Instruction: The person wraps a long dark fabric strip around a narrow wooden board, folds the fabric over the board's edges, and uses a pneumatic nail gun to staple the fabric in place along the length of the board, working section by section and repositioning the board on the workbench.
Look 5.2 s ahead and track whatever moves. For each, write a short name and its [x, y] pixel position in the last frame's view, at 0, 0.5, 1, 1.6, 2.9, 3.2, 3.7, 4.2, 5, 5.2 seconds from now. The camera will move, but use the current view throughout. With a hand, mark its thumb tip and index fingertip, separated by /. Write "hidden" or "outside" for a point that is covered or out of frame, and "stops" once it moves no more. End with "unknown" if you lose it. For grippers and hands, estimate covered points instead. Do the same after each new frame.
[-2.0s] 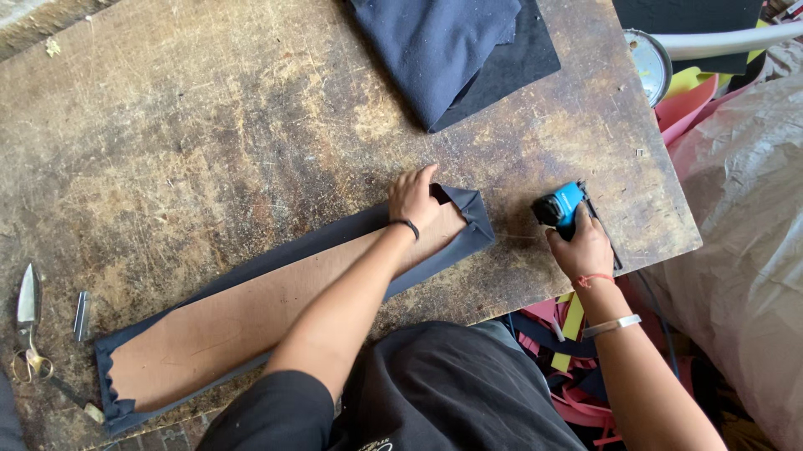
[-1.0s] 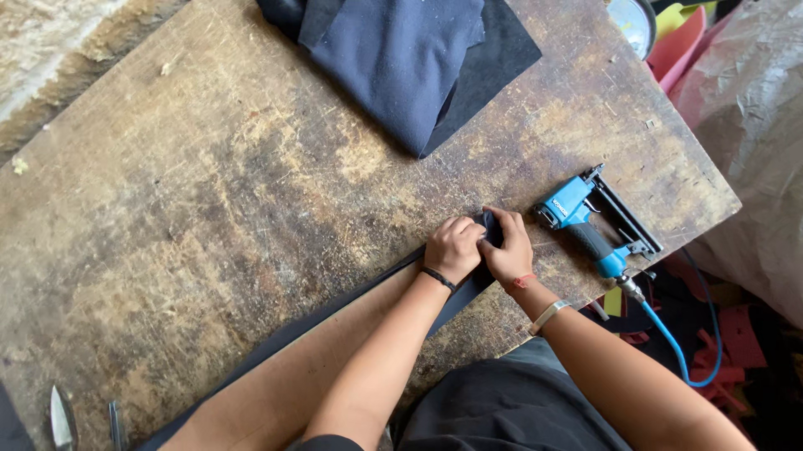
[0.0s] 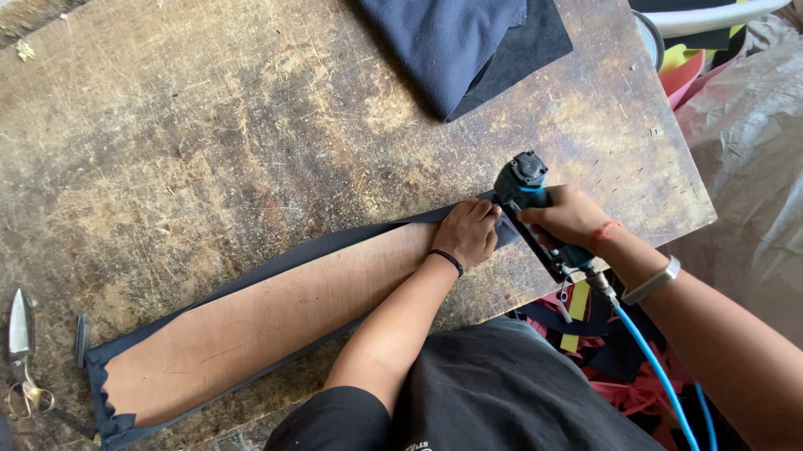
wooden board wrapped in dark fabric: [295, 307] [292, 310] [294, 299] [293, 269] [319, 270] [328, 274] [315, 267] [327, 281] [381, 241] [373, 242]
blue pneumatic staple gun: [533, 200] [522, 201] [519, 197] [369, 271] [349, 315] [401, 327] [447, 292] [466, 235] stops
left hand: [493, 228]/[496, 210] [495, 225]/[495, 214] [473, 218]/[471, 215] [304, 323]/[300, 323] [318, 300]/[309, 300] [307, 285]/[299, 273] [279, 229]/[277, 230] [345, 294]/[341, 269] [432, 159]/[432, 117] [414, 169]/[409, 124]
right hand: [523, 216]/[535, 228] [515, 217]/[531, 232] [509, 210]/[522, 223] [380, 277]/[398, 277] [378, 318]/[401, 313] [418, 337]/[437, 326] [464, 303]/[469, 271] [415, 199]/[411, 195] [445, 156]/[431, 154] [435, 154]/[423, 155]

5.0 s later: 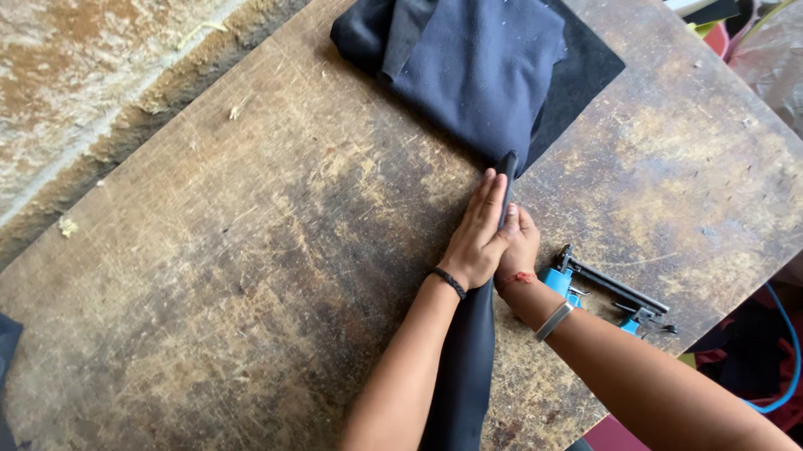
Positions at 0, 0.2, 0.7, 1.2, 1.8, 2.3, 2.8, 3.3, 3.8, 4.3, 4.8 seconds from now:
wooden board wrapped in dark fabric: [472, 319] [463, 322] [452, 341] [451, 343] [447, 346] [428, 339] [421, 334] [415, 356] [409, 350] stops
blue pneumatic staple gun: [590, 291] [590, 291] [582, 311] [549, 208] [532, 254] [546, 263] [544, 272] [544, 272] [543, 261] [489, 259] [470, 272]
left hand: [510, 218]/[494, 174] [491, 233]/[470, 187] [472, 258]/[461, 194] [471, 258]/[461, 193] [468, 268]/[464, 191] [435, 245]/[408, 178] [395, 311]/[395, 269] [428, 284]/[399, 238] [414, 300]/[391, 238] [414, 305]/[391, 239] [413, 310]/[391, 241]
right hand: [510, 205]/[493, 208] [499, 207]/[484, 212] [564, 333]/[578, 282] [539, 230]/[557, 227] [526, 278]/[557, 282] [510, 304]/[520, 266] [446, 252]/[431, 262] [434, 255]/[424, 254] [522, 288]/[553, 233] [477, 286]/[477, 257] [459, 301]/[467, 270]

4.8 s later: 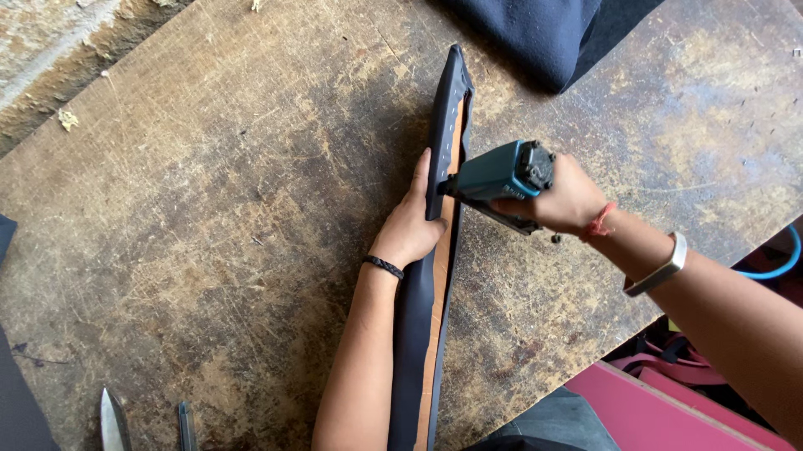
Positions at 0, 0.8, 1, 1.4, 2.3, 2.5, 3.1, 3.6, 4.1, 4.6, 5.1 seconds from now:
wooden board wrapped in dark fabric: [430, 266] [431, 259] [436, 255] [436, 244] [423, 239] [422, 237] [421, 225] [423, 225] [421, 229] [423, 175] [418, 204]
blue pneumatic staple gun: [508, 179] [536, 223] [536, 223] [536, 223] [533, 214] [516, 199] [477, 239] [499, 241] [521, 238] stops
left hand: [439, 224]/[422, 148] [449, 180]/[410, 123] [418, 240]/[404, 201] [431, 254]/[412, 208] [422, 253]/[399, 187] [422, 255]/[398, 191] [417, 262]/[395, 190] [408, 259]/[390, 184] [399, 284]/[393, 238] [442, 251]/[424, 201] [416, 274]/[390, 207]
right hand: [495, 207]/[504, 179] [474, 248]/[470, 240] [462, 207]/[446, 228] [460, 211]/[444, 222] [536, 245]/[547, 198] [510, 234]/[521, 205] [475, 271]/[504, 267] [498, 269]/[509, 224] [445, 226]/[432, 241] [441, 232]/[428, 244] [500, 269]/[518, 231]

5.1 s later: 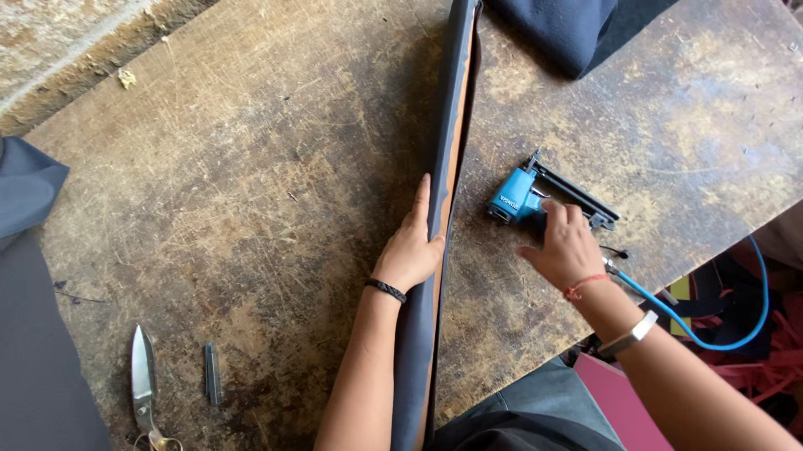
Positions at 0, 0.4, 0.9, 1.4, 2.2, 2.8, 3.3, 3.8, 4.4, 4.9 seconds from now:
wooden board wrapped in dark fabric: [447, 169] [441, 159] [443, 162] [440, 170] [456, 156] [439, 136] [434, 144] [434, 143] [429, 153] [429, 138]
blue pneumatic staple gun: [540, 203] [526, 194] [492, 202] [483, 244] [536, 215] [536, 215] [522, 199] [491, 207] [477, 303] [474, 258]
left hand: [440, 235]/[420, 171] [436, 232]/[415, 168] [430, 240]/[413, 168] [431, 265]/[406, 176] [444, 271]/[430, 225] [451, 226]/[420, 178] [430, 238]/[405, 179] [421, 243]/[399, 179] [388, 283]/[386, 250] [418, 290]/[394, 233]
right hand: [517, 239]/[536, 203] [519, 226]/[534, 200] [490, 228]/[506, 214] [477, 271]/[498, 259] [484, 211]/[467, 218] [449, 199]/[438, 213] [514, 223]/[521, 179] [473, 226]/[483, 210] [468, 314]/[484, 302] [468, 266]/[476, 251]

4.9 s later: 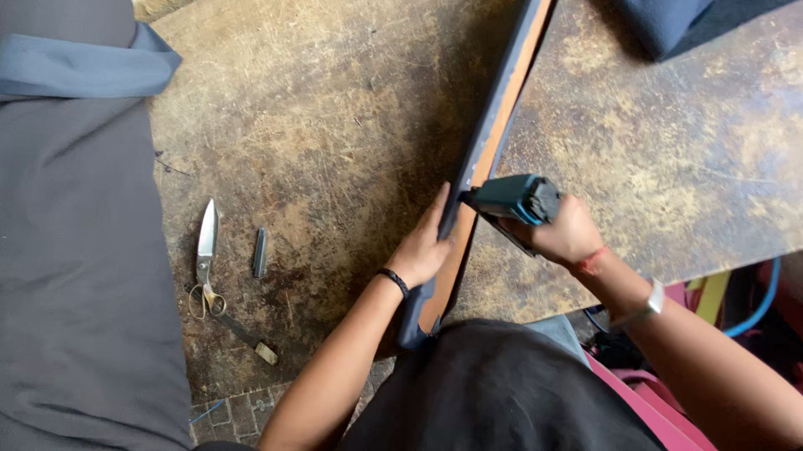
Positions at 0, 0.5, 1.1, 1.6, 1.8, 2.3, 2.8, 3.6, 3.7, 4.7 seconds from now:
wooden board wrapped in dark fabric: [502, 94] [501, 115] [482, 133] [479, 159] [472, 167] [470, 170] [493, 116] [435, 117] [394, 83] [472, 193]
blue pneumatic staple gun: [517, 204] [495, 256] [477, 272] [466, 305] [465, 317] [491, 283] [590, 225] [597, 235] stops
left hand: [455, 234]/[446, 178] [456, 261]/[437, 194] [423, 268]/[415, 219] [432, 304]/[416, 230] [424, 325]/[403, 257] [419, 318]/[397, 260] [425, 308]/[429, 274] [322, 270]/[300, 253] [375, 235]/[367, 215] [480, 236]/[453, 180]
right hand: [506, 221]/[517, 212] [486, 272]/[510, 270] [471, 281]/[487, 273] [464, 312]/[485, 303] [465, 322]/[484, 310] [500, 290]/[521, 282] [570, 224]/[575, 192] [376, 75]/[398, 48] [374, 29]/[403, 18] [529, 135]/[507, 151]

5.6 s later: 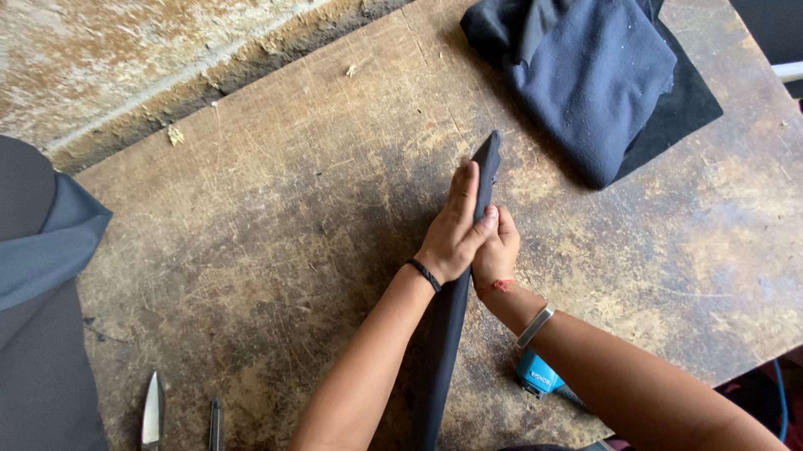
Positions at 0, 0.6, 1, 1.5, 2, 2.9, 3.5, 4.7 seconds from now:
wooden board wrapped in dark fabric: [455, 294] [437, 307] [432, 306] [427, 301] [423, 316] [446, 315] [448, 317] [420, 328]
blue pneumatic staple gun: [552, 380] [573, 373] [565, 351] [538, 193] [514, 235] [550, 268] [550, 268] [497, 249]
left hand: [489, 213]/[469, 162] [471, 206]/[460, 147] [455, 218]/[442, 157] [448, 220]/[439, 157] [440, 238]/[430, 163] [429, 285]/[433, 258] [465, 284]/[445, 236] [432, 284]/[418, 226]
right hand: [490, 209]/[477, 215] [508, 335]/[522, 326] [555, 365]/[561, 330] [508, 207]/[515, 184] [493, 252]/[508, 240] [486, 258]/[468, 261] [471, 249]/[461, 262] [489, 270]/[489, 241]

